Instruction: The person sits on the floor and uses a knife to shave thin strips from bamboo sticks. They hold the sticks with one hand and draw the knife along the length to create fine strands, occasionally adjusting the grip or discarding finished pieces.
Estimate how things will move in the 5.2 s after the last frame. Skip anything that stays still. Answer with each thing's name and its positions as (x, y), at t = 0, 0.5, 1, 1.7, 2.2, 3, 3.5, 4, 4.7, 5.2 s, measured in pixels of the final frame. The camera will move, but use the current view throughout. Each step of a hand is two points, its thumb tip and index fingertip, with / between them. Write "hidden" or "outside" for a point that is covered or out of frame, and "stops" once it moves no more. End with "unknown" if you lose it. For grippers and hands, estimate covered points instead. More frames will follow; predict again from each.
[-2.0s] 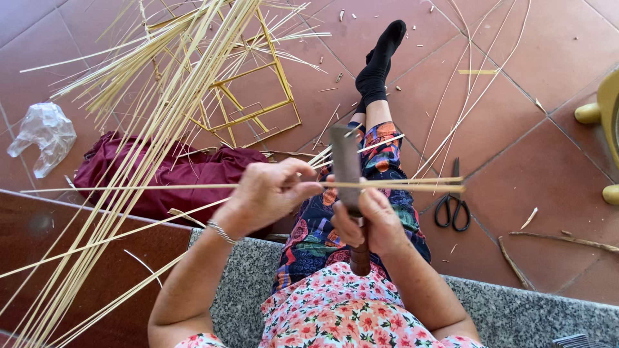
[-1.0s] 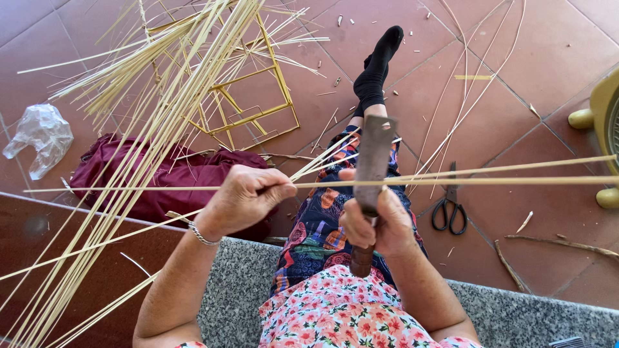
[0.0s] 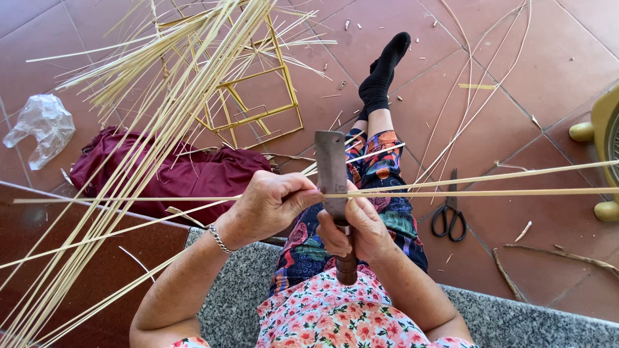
cleaver knife with wooden handle: (336, 203) (370, 181) (356, 187) (419, 185) (469, 179) (434, 188) (393, 170) (398, 143) (375, 153) (354, 166)
long bamboo strip: (319, 196) (314, 182) (337, 183) (373, 186) (438, 172) (432, 176) (392, 157) (377, 146) (390, 131) (387, 123)
left hand: (320, 198)/(316, 193) (294, 192)/(292, 187) (331, 189)/(332, 189) (367, 192)/(364, 195) (432, 177)/(429, 181) (407, 187)/(404, 190) (344, 184)/(346, 188) (328, 176)/(330, 179) (324, 178)/(328, 182) (320, 182)/(324, 193)
right hand: (358, 202)/(323, 187) (395, 183)/(345, 167) (376, 185)/(340, 190) (444, 177)/(391, 183) (500, 173)/(439, 174) (458, 179)/(422, 178) (416, 160)/(368, 172) (421, 131)/(382, 141) (395, 139)/(357, 145) (363, 154)/(329, 162)

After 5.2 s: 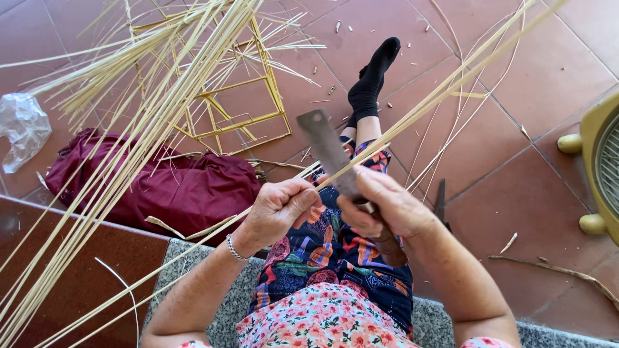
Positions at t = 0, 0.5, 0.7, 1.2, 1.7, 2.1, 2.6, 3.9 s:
cleaver knife with wooden handle: (348, 184) (352, 165) (342, 177) (340, 181) (321, 199) (339, 183) (312, 207) (303, 216)
long bamboo strip: (382, 140) (377, 125) (374, 124) (382, 123) (373, 128) (384, 126) (382, 124) (390, 138)
left hand: (313, 196)/(316, 207) (292, 198)/(296, 204) (296, 201)/(300, 206) (289, 201)/(293, 207) (296, 204)/(298, 216) (276, 207)/(280, 215) (292, 198)/(291, 213) (285, 210)/(287, 214)
right hand: (358, 172)/(323, 177) (363, 147)/(361, 191) (353, 156)/(324, 182) (349, 160)/(322, 173) (327, 180)/(305, 206) (345, 163)/(320, 171) (315, 193)/(294, 201) (308, 202)/(288, 203)

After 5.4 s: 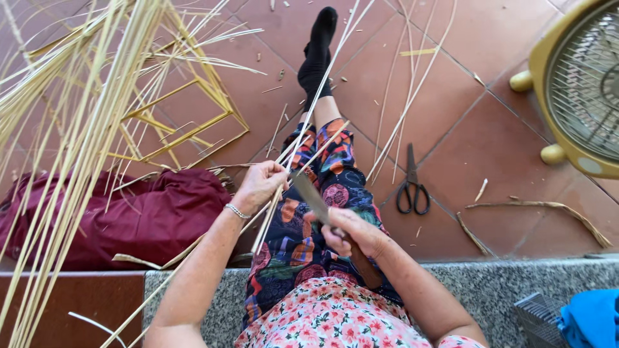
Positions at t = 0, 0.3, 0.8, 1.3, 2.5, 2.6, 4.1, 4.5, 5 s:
cleaver knife with wooden handle: (331, 222) (343, 189) (386, 177) (404, 184) (331, 205) (325, 208) (304, 237) (301, 241) (298, 240)
long bamboo strip: (314, 106) (340, 101) (356, 105) (358, 98) (96, 213) (90, 225) (86, 272) stops
thin split-off bamboo strand: hidden hidden (367, 110) (406, 116) (383, 100) stops
left hand: (288, 174)/(288, 177) (321, 173)/(322, 175) (330, 168)/(330, 171) (333, 181)/(335, 176) (219, 196)/(207, 195) (207, 207)/(206, 203) (274, 223)/(271, 220) (275, 225)/(270, 224) (275, 224)/(269, 224)
right hand: (328, 214)/(308, 217) (328, 185)/(325, 186) (370, 177)/(371, 173) (391, 178)/(392, 178) (344, 202)/(314, 179) (340, 202)/(305, 183) (320, 231)/(280, 214) (317, 235)/(278, 222) (315, 234)/(279, 219)

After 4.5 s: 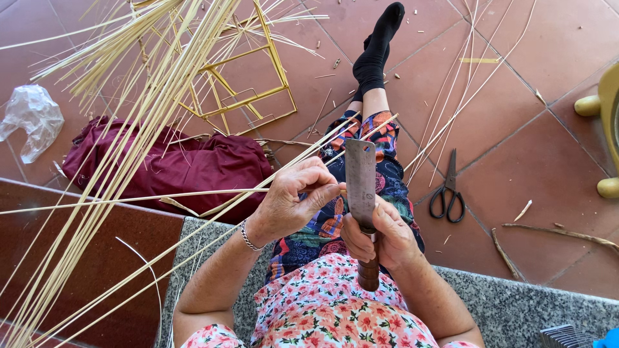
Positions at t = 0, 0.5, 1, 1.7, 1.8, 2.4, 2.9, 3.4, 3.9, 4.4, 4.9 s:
cleaver knife with wooden handle: (364, 211) (361, 210) (364, 208) (355, 209) (349, 207) (346, 212) (342, 213) (362, 183) (386, 163) (320, 177) (341, 165)
long bamboo strip: (174, 196) (174, 197) (171, 195) (173, 204) (173, 204) (180, 201) (181, 200) (169, 189) (192, 166) (233, 171) (250, 165)
left hand: (340, 192)/(335, 191) (341, 191)/(334, 190) (328, 189)/(322, 185) (334, 193)/(325, 190) (335, 193)/(325, 188) (329, 196)/(318, 191) (349, 203)/(345, 189) (218, 176)/(229, 165) (163, 150)/(188, 145) (364, 140)/(374, 132) (344, 126)/(340, 124)
right hand: (382, 207)/(342, 190) (381, 205)/(344, 187) (380, 199)/(336, 180) (370, 202)/(334, 189) (363, 203)/(334, 192) (364, 204)/(329, 186) (351, 200)/(332, 206) (374, 160)/(344, 160) (402, 144)/(372, 132) (328, 153)/(314, 176) (351, 141)/(336, 155)

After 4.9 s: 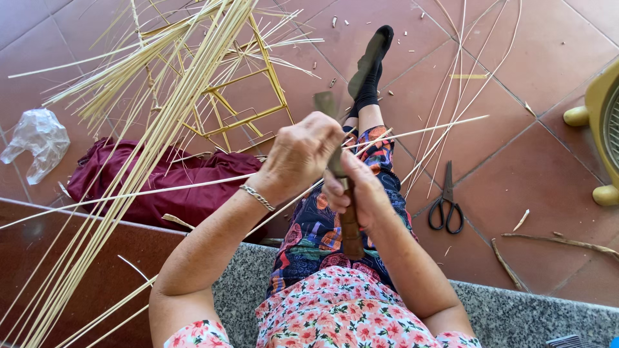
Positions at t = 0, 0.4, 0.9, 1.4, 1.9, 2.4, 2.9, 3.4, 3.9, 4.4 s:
cleaver knife with wooden handle: (339, 174) (380, 153) (406, 132) (324, 167) (338, 161) (379, 137) (342, 149) (328, 164) (351, 150) (368, 132)
long bamboo strip: (251, 175) (263, 154) (272, 136) (304, 144) (306, 142) (283, 129) (298, 130) (313, 141) (299, 136) (283, 127)
left hand: (340, 136)/(336, 134) (191, 85)/(207, 88) (110, 87)/(133, 85) (341, 83)/(343, 59) (340, 112)/(332, 110) (138, 53)/(157, 61) (266, 67)/(276, 62) (356, 128)/(346, 107) (271, 86)/(275, 92) (179, 76)/(195, 81)
right hand: (348, 150)/(334, 164) (394, 127)/(370, 136) (427, 114)/(393, 105) (328, 142)/(317, 152) (344, 133)/(329, 146) (393, 112)/(367, 114) (355, 124)/(332, 126) (327, 145)/(323, 155) (358, 125)/(332, 128) (381, 109)/(353, 107)

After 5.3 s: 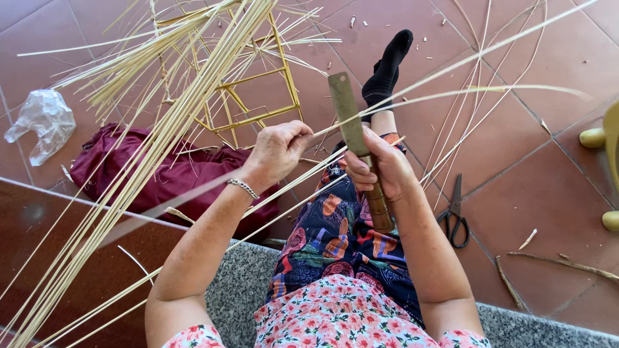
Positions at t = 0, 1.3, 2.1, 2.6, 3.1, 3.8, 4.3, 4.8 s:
cleaver knife with wooden handle: (360, 151) (369, 160) (352, 165) (338, 174) (353, 159) (349, 161) (334, 184) (330, 208)
long bamboo strip: (334, 127) (393, 121) (398, 106) (418, 97) (423, 86) (420, 82) (410, 73) (380, 77)
left hand: (311, 139)/(310, 135) (328, 154)/(330, 149) (318, 163)/(325, 154) (321, 164)/(326, 164) (301, 169)/(306, 172) (301, 173)/(306, 178) (319, 154)/(303, 127) (349, 120)/(347, 122)
right hand: (369, 127)/(351, 138) (383, 140)/(348, 138) (361, 146)/(334, 147) (346, 154)/(320, 154) (360, 138)/(329, 135) (352, 141)/(323, 143) (331, 159)/(317, 169) (314, 171)/(310, 185)

